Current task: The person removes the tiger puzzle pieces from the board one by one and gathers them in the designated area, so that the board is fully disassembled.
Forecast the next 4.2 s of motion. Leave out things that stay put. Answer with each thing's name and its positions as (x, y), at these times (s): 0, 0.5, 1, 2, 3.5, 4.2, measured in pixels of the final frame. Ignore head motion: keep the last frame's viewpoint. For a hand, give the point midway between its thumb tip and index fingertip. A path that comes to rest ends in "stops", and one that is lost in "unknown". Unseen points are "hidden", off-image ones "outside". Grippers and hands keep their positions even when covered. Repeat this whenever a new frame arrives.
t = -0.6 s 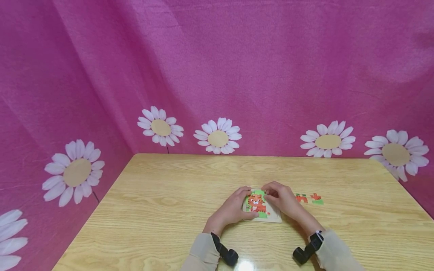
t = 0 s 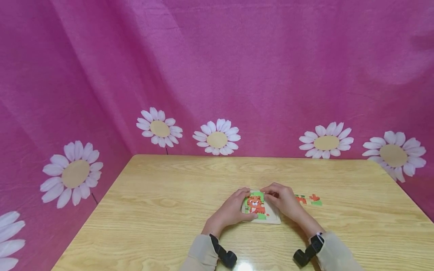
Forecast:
green puzzle piece with orange tiger ear: (257, 195) (259, 195) (266, 197) (281, 202) (290, 209) (290, 210)
right hand: (263, 191) (265, 190) (271, 191) (286, 197) (295, 205) (294, 204)

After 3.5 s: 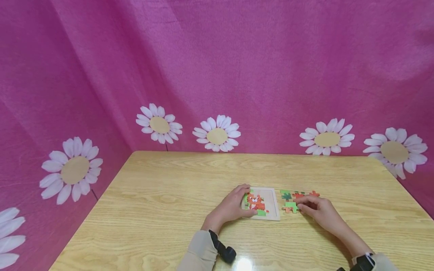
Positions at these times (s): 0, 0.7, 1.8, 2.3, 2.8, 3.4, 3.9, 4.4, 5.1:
right hand: (295, 201) (293, 201) (293, 201) (280, 198) (267, 197) (259, 198) (259, 197) (259, 196) (262, 195)

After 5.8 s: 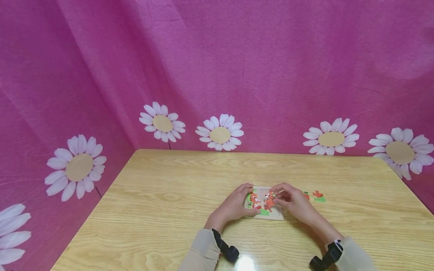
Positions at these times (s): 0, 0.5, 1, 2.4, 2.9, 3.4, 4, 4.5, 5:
orange tiger face puzzle piece: (269, 202) (279, 203) (287, 204) (308, 208) stops
right hand: (271, 194) (280, 196) (289, 197) (309, 201) (310, 202) (310, 202) (309, 202) (308, 202) (304, 201)

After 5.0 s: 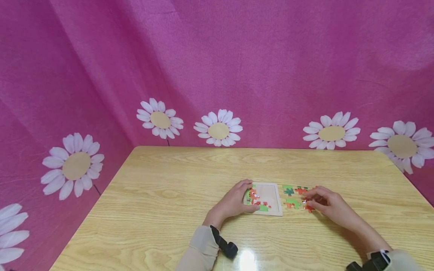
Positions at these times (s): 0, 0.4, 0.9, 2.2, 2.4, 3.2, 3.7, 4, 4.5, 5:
puzzle piece with grass and tiger paws: (264, 207) (264, 207) (264, 207) (262, 207) (263, 207) (265, 207) (265, 207) (267, 206) (274, 206) (288, 205)
right hand: (303, 197) (287, 199) (270, 199) (263, 203) (263, 203) (266, 201) (266, 200) (268, 199) (276, 198) (290, 197)

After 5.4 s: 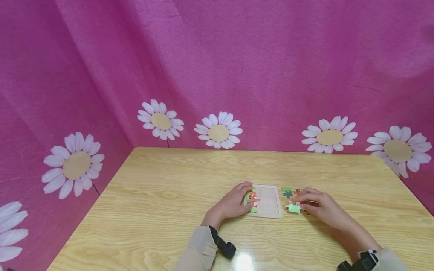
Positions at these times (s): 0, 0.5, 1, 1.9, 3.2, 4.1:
puzzle piece with grass and tiger paws: (294, 207) (301, 208) (307, 208) (320, 209) stops
right hand: (295, 200) (302, 200) (307, 201) (319, 201) stops

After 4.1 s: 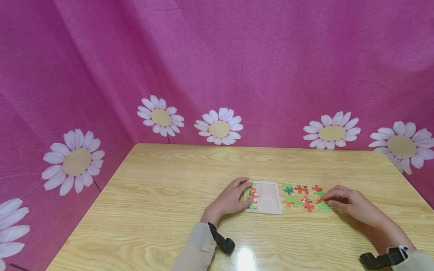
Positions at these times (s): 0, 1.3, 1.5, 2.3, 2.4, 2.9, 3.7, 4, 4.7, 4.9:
right hand: (323, 198) (278, 188) (269, 188) (255, 187) (254, 187) (255, 186) (253, 183) (253, 183) stops

